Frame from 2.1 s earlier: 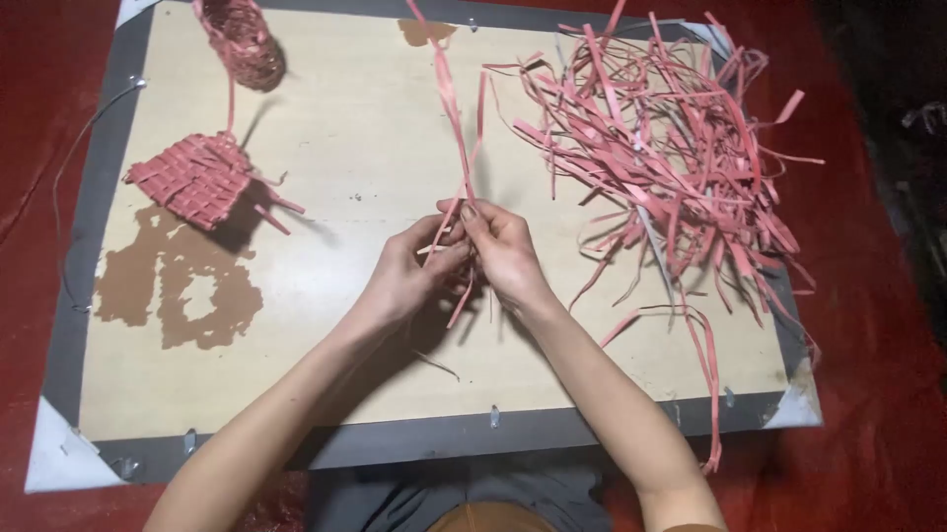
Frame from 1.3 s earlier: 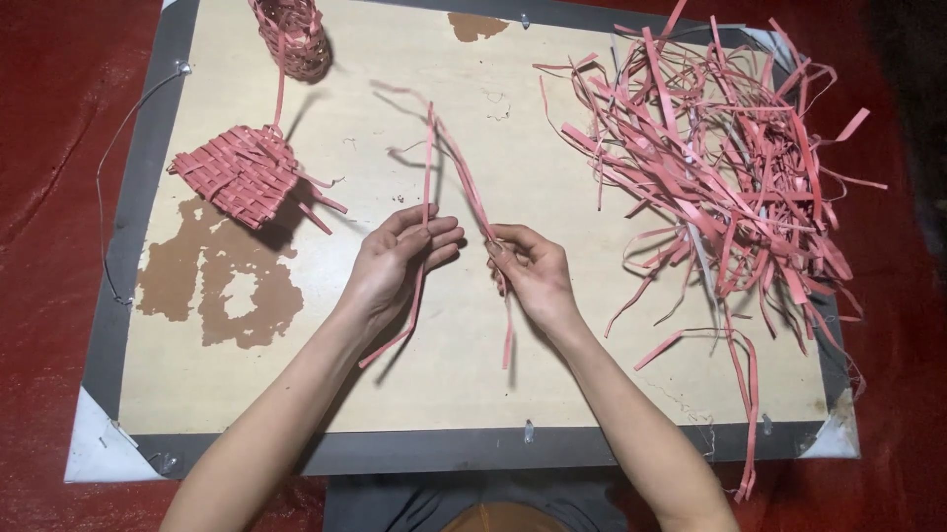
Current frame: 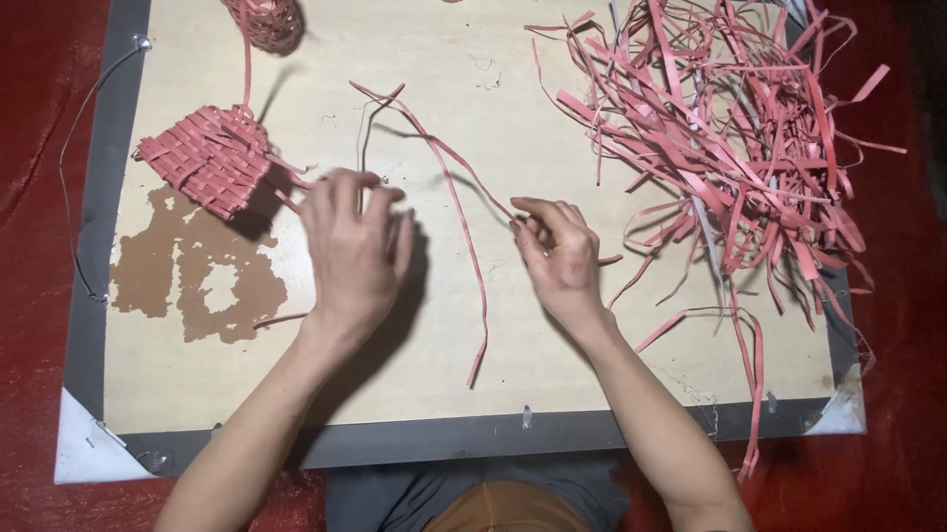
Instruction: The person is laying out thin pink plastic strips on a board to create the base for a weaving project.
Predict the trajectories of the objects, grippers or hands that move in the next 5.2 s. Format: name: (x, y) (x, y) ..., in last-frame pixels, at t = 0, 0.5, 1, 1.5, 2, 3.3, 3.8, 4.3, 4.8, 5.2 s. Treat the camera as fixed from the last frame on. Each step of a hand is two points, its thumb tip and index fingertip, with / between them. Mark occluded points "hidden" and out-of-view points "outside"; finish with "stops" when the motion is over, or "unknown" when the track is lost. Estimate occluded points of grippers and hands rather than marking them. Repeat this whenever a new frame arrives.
short wavy pink plastic strip: (503, 211) (487, 234) stops
thin tapered pink plastic strip: (360, 185) (358, 230) (358, 230) (358, 230) (358, 230) (358, 230) (348, 248) (406, 283) (469, 225) (476, 225)
left hand: (403, 215)/(396, 201) (494, 269)/(482, 238) (471, 257)/(478, 240) (467, 256)/(482, 233) (460, 258)/(484, 234) (362, 189)/(376, 160) (341, 274)/(340, 266) (398, 390)/(400, 363) (456, 258)/(458, 236) (455, 263)/(469, 240)
right hand: (516, 225)/(513, 208) (503, 237)/(503, 232) (508, 239)/(506, 234) (511, 236)/(508, 233) (495, 249)/(494, 242) (498, 259)/(495, 241) (499, 261)/(497, 242) (509, 264)/(496, 239) stops

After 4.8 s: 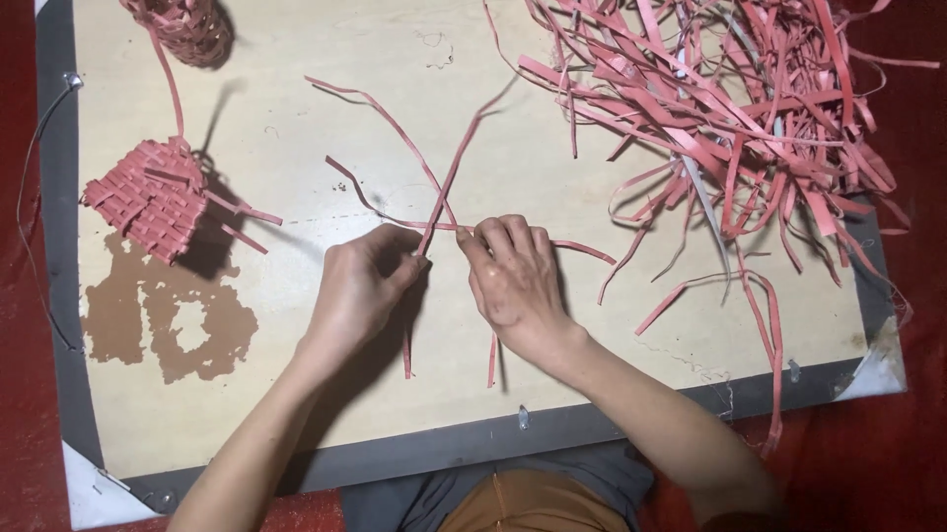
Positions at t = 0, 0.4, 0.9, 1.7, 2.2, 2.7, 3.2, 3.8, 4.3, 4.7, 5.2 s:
left hand: (419, 263)/(420, 238) (417, 268)/(430, 242) (415, 263)/(431, 231) (411, 256)/(427, 220) (407, 247)/(426, 225) (404, 248)/(429, 218) (403, 250)/(425, 221) (403, 251)/(425, 221) (405, 254)/(428, 227) (409, 258)/(432, 234) (420, 253)/(432, 233)
right hand: (480, 259)/(459, 236) (478, 261)/(459, 235) (479, 260)/(458, 235) (478, 261)/(459, 235) (476, 258)/(458, 238) (472, 258)/(449, 215) (473, 258)/(441, 211) (463, 262)/(446, 220) (460, 261)/(443, 207) (462, 260)/(455, 225) (463, 259)/(451, 223)

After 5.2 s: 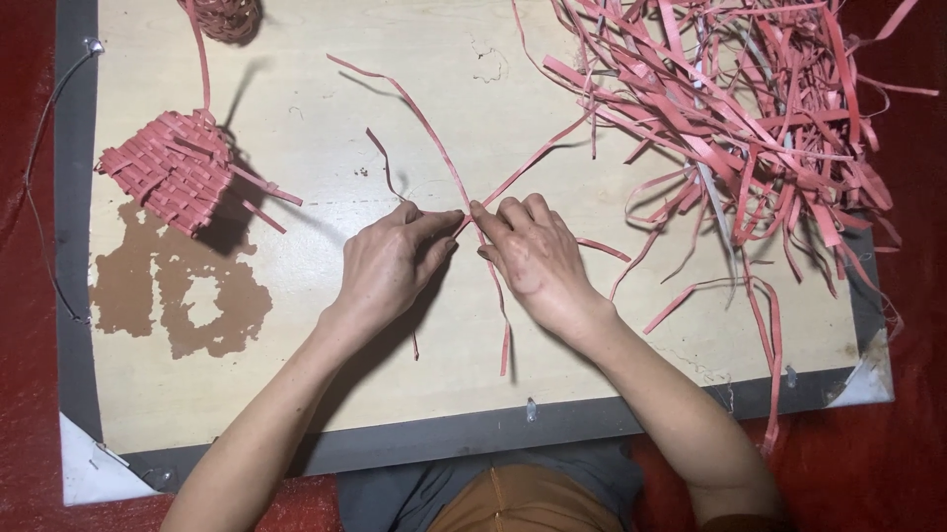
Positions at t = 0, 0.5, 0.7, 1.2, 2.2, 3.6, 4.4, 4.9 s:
left hand: (443, 239)/(455, 221) (442, 237)/(453, 217) (442, 236)/(454, 217) (444, 236)/(452, 218) (436, 236)/(452, 222) (428, 219)/(443, 215) (437, 216)/(447, 210) (442, 220)/(452, 205)

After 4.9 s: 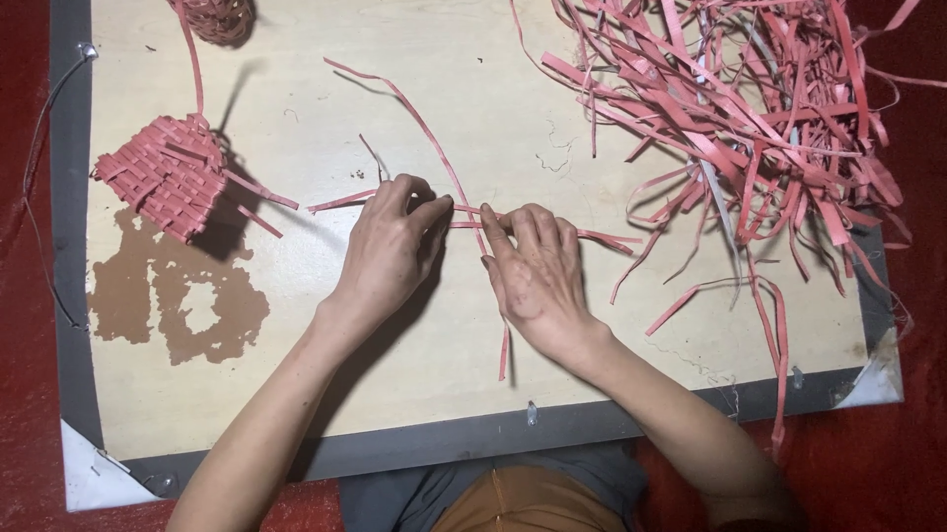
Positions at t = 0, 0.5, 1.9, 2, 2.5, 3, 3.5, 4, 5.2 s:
left hand: (437, 223)/(448, 207) (422, 227)/(419, 177) (472, 293)/(455, 223) (474, 290)/(453, 217) (472, 289)/(452, 224) (473, 291)/(452, 224) (466, 295)/(452, 225) stops
right hand: (488, 261)/(483, 211) (488, 263)/(482, 211) (489, 264)/(483, 209) (490, 265)/(484, 210) (490, 264)/(484, 210) (491, 269)/(489, 217) (629, 169)/(655, 138) (667, 133)/(669, 149) (644, 63)/(647, 56)

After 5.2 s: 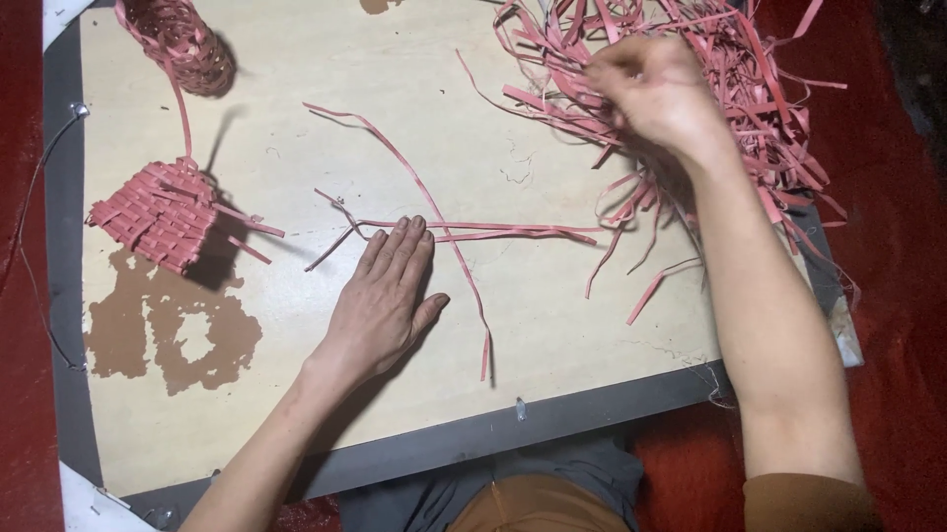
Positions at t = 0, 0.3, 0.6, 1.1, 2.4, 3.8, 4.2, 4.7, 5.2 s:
short wavy pink plastic strip: (448, 238) (448, 238) (448, 238) (448, 238) (457, 259) (379, 187) (375, 184) (303, 198) (274, 198)
thin tapered pink plastic strip: (450, 225) (450, 225) (450, 225) (450, 225) (456, 246) (371, 172) (367, 173) (302, 186) (277, 187)
twisted pale pink plastic strip: (595, 71) (670, 92) (644, 97) hidden (478, 211) (474, 210) (448, 206) (466, 222) (503, 210)
left hand: (447, 296)/(431, 235) (445, 297)/(431, 233) (444, 296)/(431, 232) (443, 296)/(428, 234) (420, 260)/(431, 255) (313, 230)/(319, 217) (314, 233)/(320, 219) (294, 232)/(296, 205) (267, 229)/(261, 205)
right hand: (584, 76)/(586, 71) (663, 99)/(670, 92) (648, 101)/(646, 99) (727, 27)/outside (492, 214)/(487, 210) (482, 255)/(484, 230) (449, 279)/(456, 221) (485, 264)/(475, 226) (488, 233)/(509, 210)

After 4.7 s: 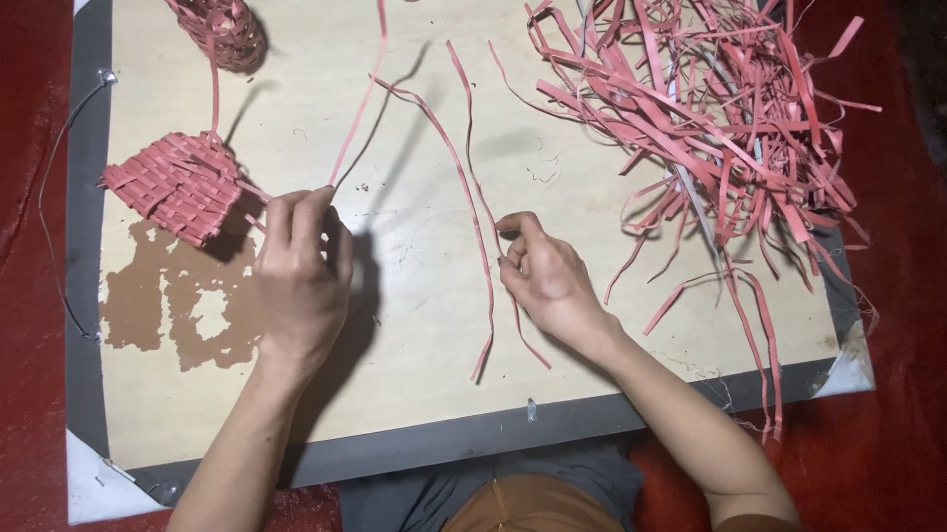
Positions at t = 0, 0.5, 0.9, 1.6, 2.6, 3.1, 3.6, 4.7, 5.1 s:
long curved pink plastic strip: (476, 219) (476, 219) (476, 219) (476, 219) (484, 227) (473, 239) (474, 245) (451, 185) (451, 185)
short wavy pink plastic strip: (334, 186) (310, 185) (338, 204) (360, 205) stops
thin tapered pink plastic strip: (334, 174) (313, 173) (335, 201) stops
twisted pale pink plastic strip: (493, 222) (530, 213) (533, 220) (485, 234) (493, 202) (485, 208) (479, 199) stops
left hand: (324, 220)/(329, 193) (300, 216)/(298, 191) (349, 264)/(325, 213) (437, 112)/(445, 113) (484, 235)/(481, 186) (487, 262)/(468, 215) (486, 265)/(474, 210) stops
right hand: (509, 265)/(501, 227) (514, 235)/(536, 212) (537, 227)/(537, 223) (518, 296)/(510, 299) (508, 230)/(517, 206) (497, 244)/(494, 226) (503, 251)/(487, 222) (483, 292)/(477, 254) (482, 292)/(472, 253)

